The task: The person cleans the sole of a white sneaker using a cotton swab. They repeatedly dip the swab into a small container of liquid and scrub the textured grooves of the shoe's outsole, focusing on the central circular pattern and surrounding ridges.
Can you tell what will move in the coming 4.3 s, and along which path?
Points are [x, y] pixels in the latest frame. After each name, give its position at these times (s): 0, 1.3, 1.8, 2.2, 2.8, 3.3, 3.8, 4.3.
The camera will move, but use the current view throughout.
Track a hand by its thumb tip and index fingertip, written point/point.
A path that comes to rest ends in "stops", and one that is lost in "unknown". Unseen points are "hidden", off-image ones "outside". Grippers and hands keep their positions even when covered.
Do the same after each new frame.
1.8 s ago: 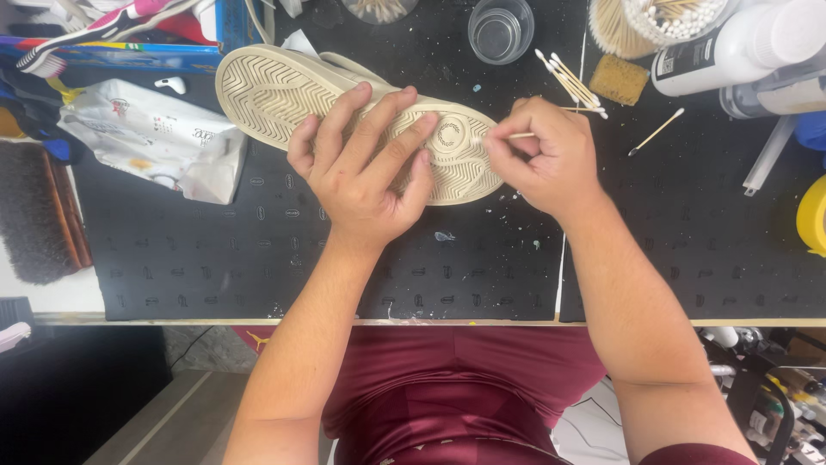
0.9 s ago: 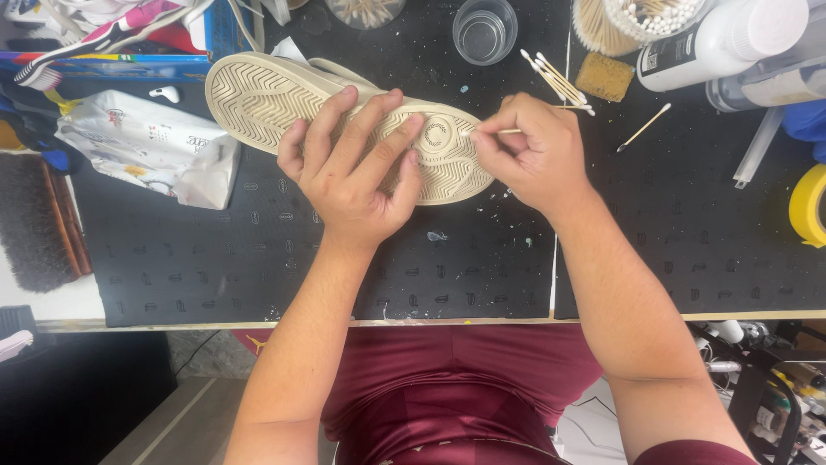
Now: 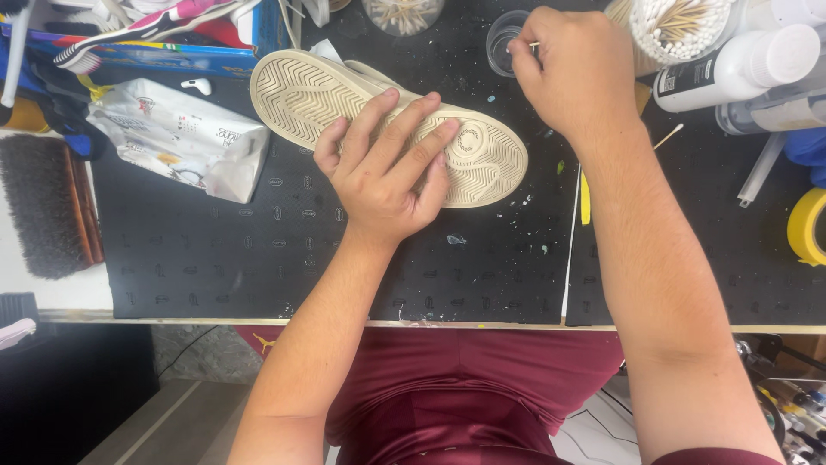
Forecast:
wooden cotton swab: [539, 44] [522, 150] [520, 139] [521, 150] [521, 141] [522, 140] [521, 148] [541, 74]
right hand: [519, 46]/[533, 53] [500, 153]/[513, 150] [501, 143]/[515, 140] [503, 155]/[517, 151] [500, 144]/[518, 143] [496, 142]/[515, 142] [498, 150]/[515, 150] [534, 74]/[538, 76]

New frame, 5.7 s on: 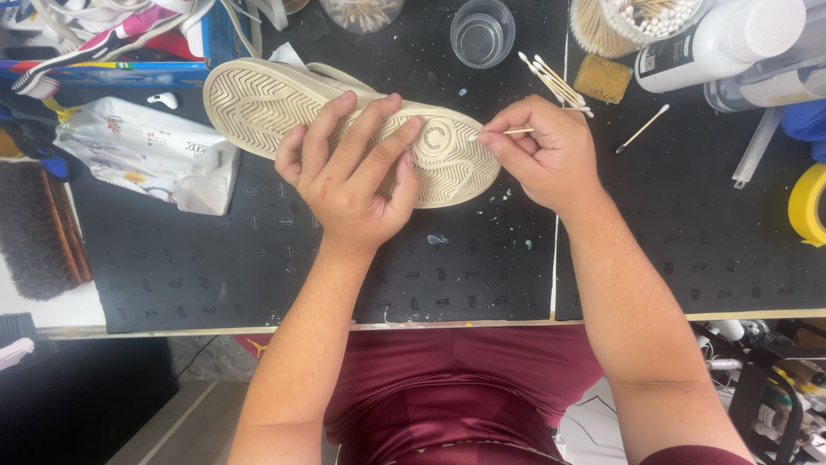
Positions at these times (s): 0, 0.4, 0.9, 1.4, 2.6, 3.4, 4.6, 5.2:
wooden cotton swab: [505, 133] [506, 126] [505, 142] [503, 136] [501, 144] [507, 31] [504, 149] [504, 146]
right hand: [485, 138]/[493, 134] [486, 132]/[496, 130] [482, 146]/[493, 142] [478, 141]/[493, 138] [480, 147]/[496, 145] [489, 34]/[502, 29] [488, 155]/[493, 147] [486, 153]/[500, 147]

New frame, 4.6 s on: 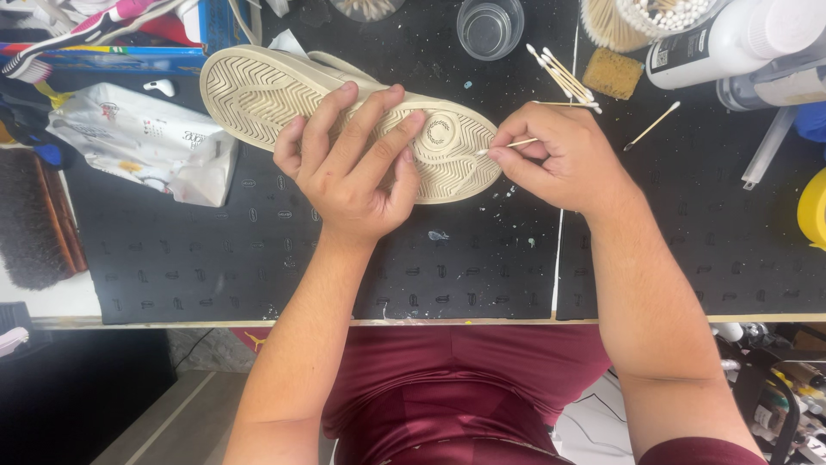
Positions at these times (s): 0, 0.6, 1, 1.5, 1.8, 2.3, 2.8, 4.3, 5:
wooden cotton swab: [510, 146] [510, 143] [507, 130] [510, 142] [510, 140] [513, 137] [512, 125] [513, 134] [515, 142]
right hand: [494, 152]/[499, 143] [492, 149]/[506, 144] [484, 135]/[500, 132] [491, 148]/[507, 145] [491, 145]/[506, 142] [492, 144]/[509, 140] [490, 131]/[508, 130] [491, 139]/[511, 138] [492, 149]/[511, 148]

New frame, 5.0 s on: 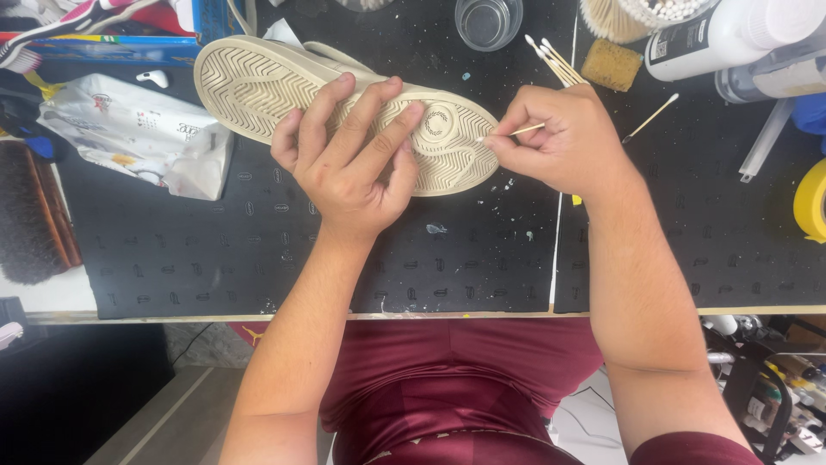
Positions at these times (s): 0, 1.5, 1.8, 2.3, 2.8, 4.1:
wooden cotton swab: [512, 133] [514, 26] [516, 16] [526, 126] [516, 134] [514, 135]
right hand: [490, 140]/[508, 139] [505, 28]/[517, 29] [507, 18]/[518, 23] [515, 130]/[513, 127] [495, 138]/[513, 137] [497, 138]/[509, 137]

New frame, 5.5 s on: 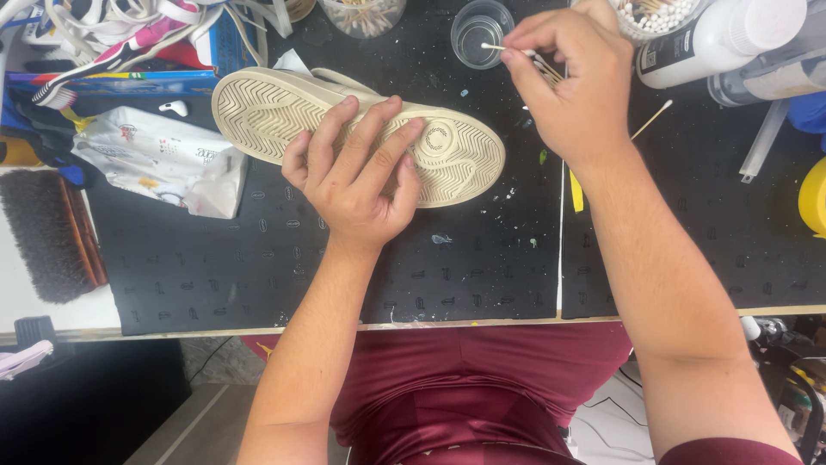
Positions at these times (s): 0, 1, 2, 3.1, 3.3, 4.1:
wooden cotton swab: [514, 50] [517, 149] [508, 147] [511, 150] [513, 146] [513, 139]
right hand: [517, 56]/[523, 54] [521, 149]/[518, 144] [497, 153]/[499, 142] [498, 153]/[505, 146] [498, 153]/[507, 143] [498, 148]/[507, 139]

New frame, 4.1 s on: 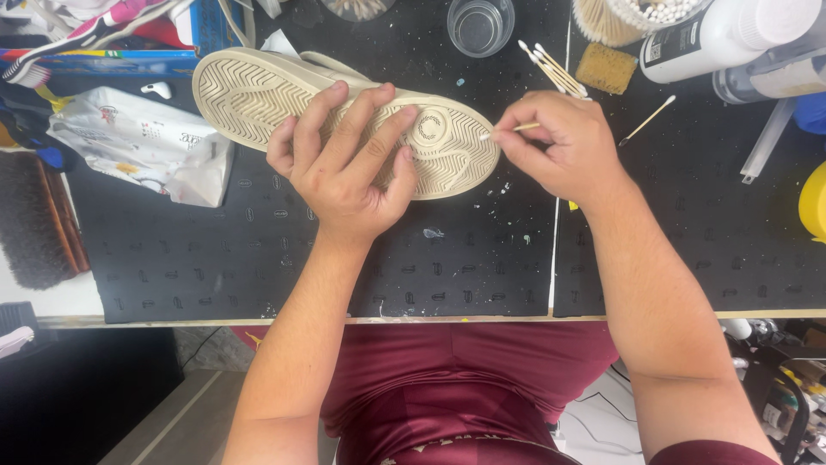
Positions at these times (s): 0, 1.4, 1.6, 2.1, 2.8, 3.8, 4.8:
white sneaker: [346, 123] [346, 123] [349, 124] [346, 125] [347, 123] [346, 121] [345, 155]
wooden cotton swab: [512, 130] [514, 136] [513, 125] [515, 134] [513, 135] [516, 134] [542, 45]
left hand: [407, 143]/[414, 112] [406, 140]/[413, 109] [408, 141]/[414, 110] [406, 139]/[412, 108] [406, 140]/[412, 109] [406, 139]/[412, 109] [389, 192]/[392, 90]
right hand: [497, 139]/[506, 130] [499, 142]/[508, 133] [497, 133]/[510, 126] [500, 141]/[513, 133] [499, 140]/[508, 132] [500, 141]/[508, 133] [528, 46]/[534, 43]

